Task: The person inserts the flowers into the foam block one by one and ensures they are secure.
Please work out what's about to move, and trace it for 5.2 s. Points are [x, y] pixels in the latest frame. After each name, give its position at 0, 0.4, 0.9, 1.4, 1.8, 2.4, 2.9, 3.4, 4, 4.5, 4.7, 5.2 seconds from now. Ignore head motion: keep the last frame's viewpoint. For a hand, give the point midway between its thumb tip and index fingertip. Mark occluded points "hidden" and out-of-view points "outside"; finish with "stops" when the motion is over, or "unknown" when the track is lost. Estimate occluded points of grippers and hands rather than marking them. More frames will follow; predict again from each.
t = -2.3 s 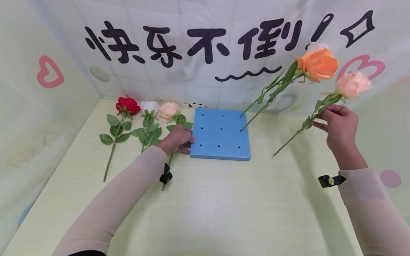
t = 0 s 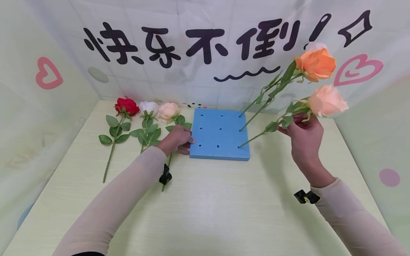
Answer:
peach pink rose: [291, 115] [287, 115] [279, 114] [275, 112] [276, 112] [276, 114] [276, 111] [277, 115] [275, 112] stops
left hand: [187, 136] [187, 136] [187, 136] [187, 136] [187, 136] [187, 136] [187, 135] [187, 136] [185, 134] [168, 130] [165, 136] [165, 144]
right hand: [280, 115] [274, 116] [265, 116] [261, 114] [261, 113] [262, 120] [264, 120] [265, 119] [271, 122] [271, 125] [267, 128] [252, 138]

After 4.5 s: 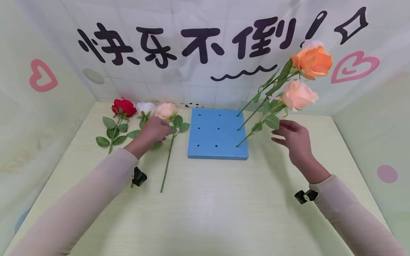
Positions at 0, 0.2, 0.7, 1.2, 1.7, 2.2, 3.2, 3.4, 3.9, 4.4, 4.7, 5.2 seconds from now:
peach pink rose: [172, 140] [172, 140] [172, 140] [172, 140] [173, 140] [173, 140] [175, 113] [173, 99] [165, 81] [161, 71] [167, 72] [177, 71]
left hand: [166, 131] [162, 136] [163, 144] [165, 146] [165, 146] [165, 146] [169, 117] [169, 109] [169, 99] [171, 93] [176, 92] [182, 90]
right hand: [269, 124] [265, 127] [250, 137] [240, 144] stops

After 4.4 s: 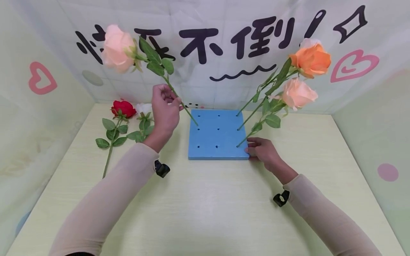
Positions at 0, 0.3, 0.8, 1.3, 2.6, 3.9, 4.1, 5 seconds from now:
peach pink rose: [159, 73] [165, 73] [175, 72] [177, 72] [186, 71] [177, 75] stops
left hand: [170, 94] [175, 93] [181, 91] [181, 90] [187, 92] [182, 94] [183, 93] [164, 88]

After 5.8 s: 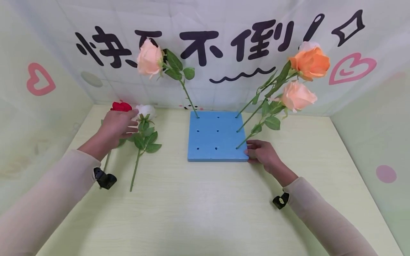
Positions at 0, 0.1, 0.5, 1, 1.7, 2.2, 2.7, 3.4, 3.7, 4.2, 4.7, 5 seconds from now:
white rose: [142, 142] [142, 142] [142, 142] [142, 142] [142, 141] [143, 142] [143, 140] [130, 122] [123, 116] [119, 105] [137, 99] [146, 97]
left hand: [131, 111] [128, 114] [124, 129] [132, 140] [136, 148] [137, 149] [138, 146] [129, 128] [127, 124] [131, 117] [150, 111] [159, 109]

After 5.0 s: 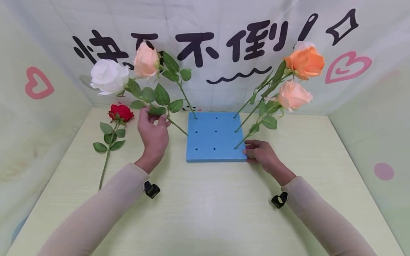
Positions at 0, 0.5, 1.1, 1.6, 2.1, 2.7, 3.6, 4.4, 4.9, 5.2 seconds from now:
white rose: [143, 99] [153, 101] [162, 103] [174, 100] [179, 100] [186, 99] [182, 98] [170, 100] stops
left hand: [156, 111] [165, 110] [170, 111] [176, 111] [180, 112] [183, 112] [182, 111] [176, 112] stops

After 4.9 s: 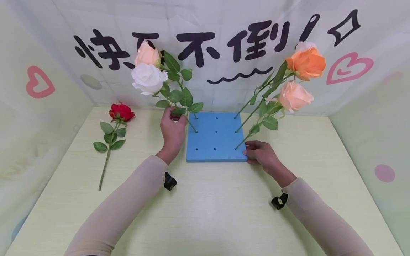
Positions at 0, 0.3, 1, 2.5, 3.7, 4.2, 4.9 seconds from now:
red rose: [110, 145] [110, 145] [110, 145] [110, 145] [111, 144] [112, 140] [114, 135]
left hand: [177, 112] [177, 112] [144, 110] [97, 131] [106, 143] unknown

